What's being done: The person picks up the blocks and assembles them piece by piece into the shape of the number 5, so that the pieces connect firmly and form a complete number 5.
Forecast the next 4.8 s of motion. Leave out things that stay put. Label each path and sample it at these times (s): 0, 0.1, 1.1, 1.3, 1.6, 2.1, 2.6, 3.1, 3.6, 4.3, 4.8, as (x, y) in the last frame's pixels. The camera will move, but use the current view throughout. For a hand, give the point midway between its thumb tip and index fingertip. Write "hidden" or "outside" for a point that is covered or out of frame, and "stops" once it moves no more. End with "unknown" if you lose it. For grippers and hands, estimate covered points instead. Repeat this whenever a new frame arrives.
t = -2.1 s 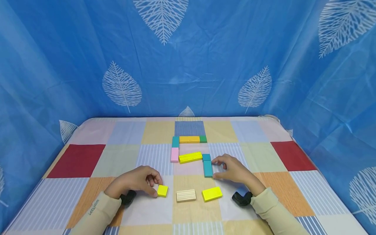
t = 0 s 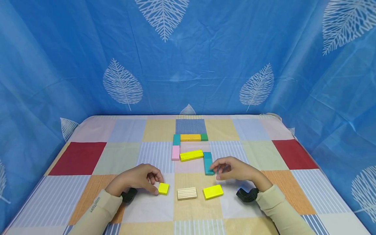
yellow rectangular block: (213, 192) (213, 192) (210, 190) (209, 187) (207, 185) (206, 182) (205, 182) (206, 182) (206, 182) (201, 183) (201, 183)
right hand: (215, 175) (215, 178) (213, 191) (211, 189) (209, 186) (208, 184) (207, 183) (207, 183) (208, 182) (206, 180) (198, 181)

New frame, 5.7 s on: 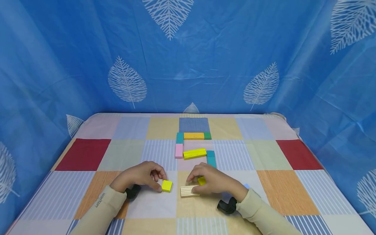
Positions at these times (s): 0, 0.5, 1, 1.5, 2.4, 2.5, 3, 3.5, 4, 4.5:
striped natural wood block: (190, 191) (190, 191) (189, 186) stops
right hand: (191, 188) (192, 193) (192, 189) (192, 186) (196, 177) (199, 174) (215, 167) (229, 173) (245, 183) (250, 189)

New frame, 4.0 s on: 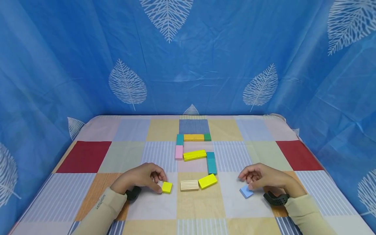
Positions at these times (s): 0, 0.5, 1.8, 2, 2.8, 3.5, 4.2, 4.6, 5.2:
small yellow square block: (167, 187) (167, 188) (173, 186) (175, 185) (175, 186) stops
small light blue square block: (246, 191) (246, 192) (243, 186) (243, 186) (241, 185) (227, 177) (214, 172) (205, 170) (194, 170)
left hand: (164, 189) (165, 189) (171, 189) (172, 188) (173, 189) stops
right hand: (245, 184) (250, 190) (247, 187) (247, 186) (245, 186) (231, 179) (218, 174) (209, 171) (197, 172)

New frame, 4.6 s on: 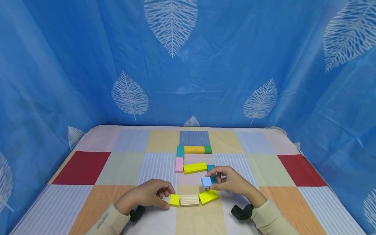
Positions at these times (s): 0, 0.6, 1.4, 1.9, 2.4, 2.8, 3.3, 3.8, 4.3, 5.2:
small light blue square block: (206, 182) (195, 182) (183, 188) (182, 186) (182, 186) (182, 186) (182, 186) (182, 186) (182, 186) (174, 184)
left hand: (172, 204) (173, 205) (173, 206) (172, 205) (172, 203) (172, 204) (172, 205) (174, 192) (183, 188) (175, 187)
right hand: (210, 183) (198, 184) (186, 191) (190, 184) (208, 183) (214, 194) stops

